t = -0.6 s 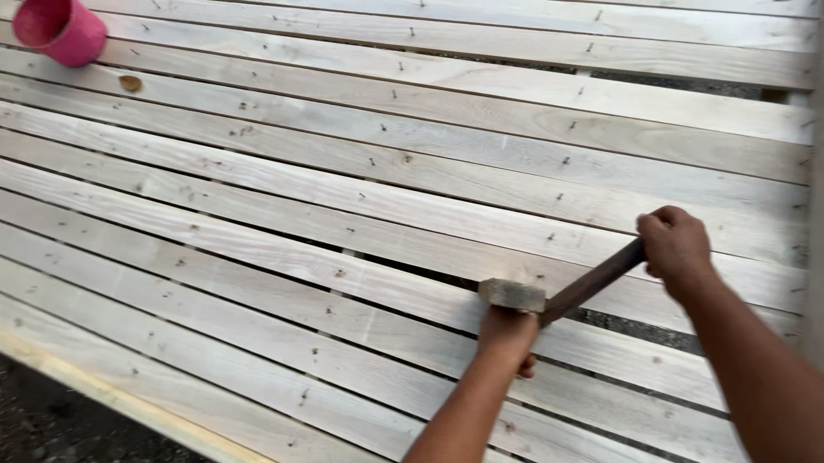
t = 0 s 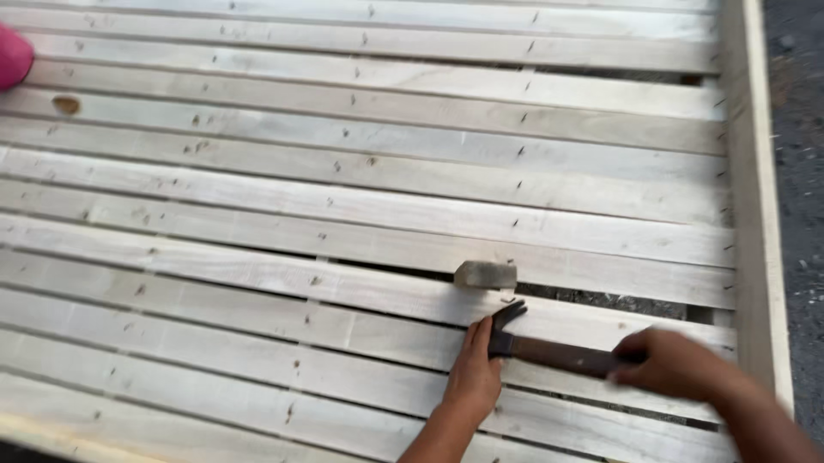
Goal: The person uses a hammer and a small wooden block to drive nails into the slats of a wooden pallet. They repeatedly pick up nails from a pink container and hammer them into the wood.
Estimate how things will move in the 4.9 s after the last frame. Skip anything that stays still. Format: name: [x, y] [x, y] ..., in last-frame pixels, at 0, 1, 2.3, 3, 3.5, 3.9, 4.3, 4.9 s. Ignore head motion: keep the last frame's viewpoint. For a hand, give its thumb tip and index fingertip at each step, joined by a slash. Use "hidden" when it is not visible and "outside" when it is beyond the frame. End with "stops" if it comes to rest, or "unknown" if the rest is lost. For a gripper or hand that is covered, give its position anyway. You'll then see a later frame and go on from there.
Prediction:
claw hammer with wooden handle: [556, 355] [546, 366] [580, 345] [437, 322] [276, 285] [175, 219] [145, 154] [144, 103]
bent nail: [507, 300] hidden hidden [356, 310] [119, 346] [96, 267] [77, 204] [95, 156]
left hand: [499, 354]/[485, 313] [518, 296]/[517, 300] [529, 309]/[529, 308] [355, 307]/[353, 307] [113, 351]/[111, 349] [44, 270]/[42, 268] [72, 202]/[66, 202] [99, 110]/[97, 105]
right hand: [606, 370]/[615, 353] [576, 383]/[563, 370] [607, 377]/[598, 354] [434, 368]/[456, 342] [254, 325]/[285, 309] [163, 258]/[192, 247] [127, 188]/[157, 183] [120, 129]/[150, 129]

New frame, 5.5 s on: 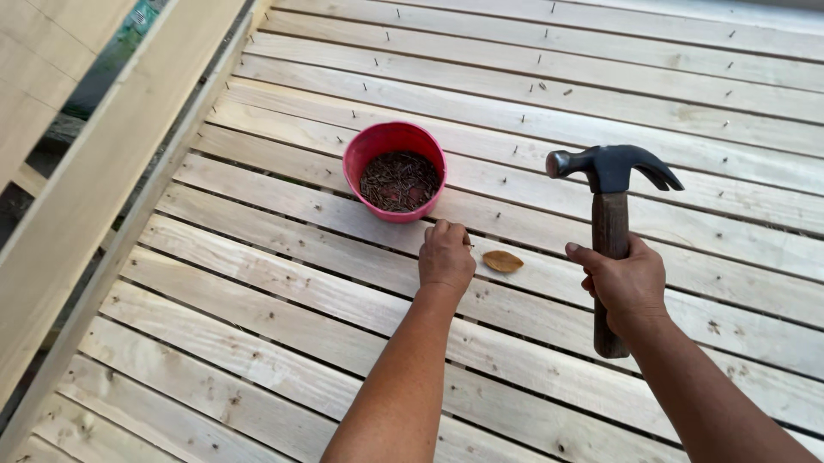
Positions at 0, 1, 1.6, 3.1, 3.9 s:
claw hammer with wooden handle: [610, 225] [619, 268] [668, 335] [732, 396] outside
pink container of nails: [395, 171] [548, 302] [557, 314] stops
left hand: [466, 248]/[467, 243] [606, 375]/[603, 370] [560, 363]/[567, 354] [557, 315]/[549, 298] outside
right hand: [566, 251]/[591, 253] [582, 292]/[605, 287] [623, 358]/[647, 363] [681, 417]/[705, 426] outside

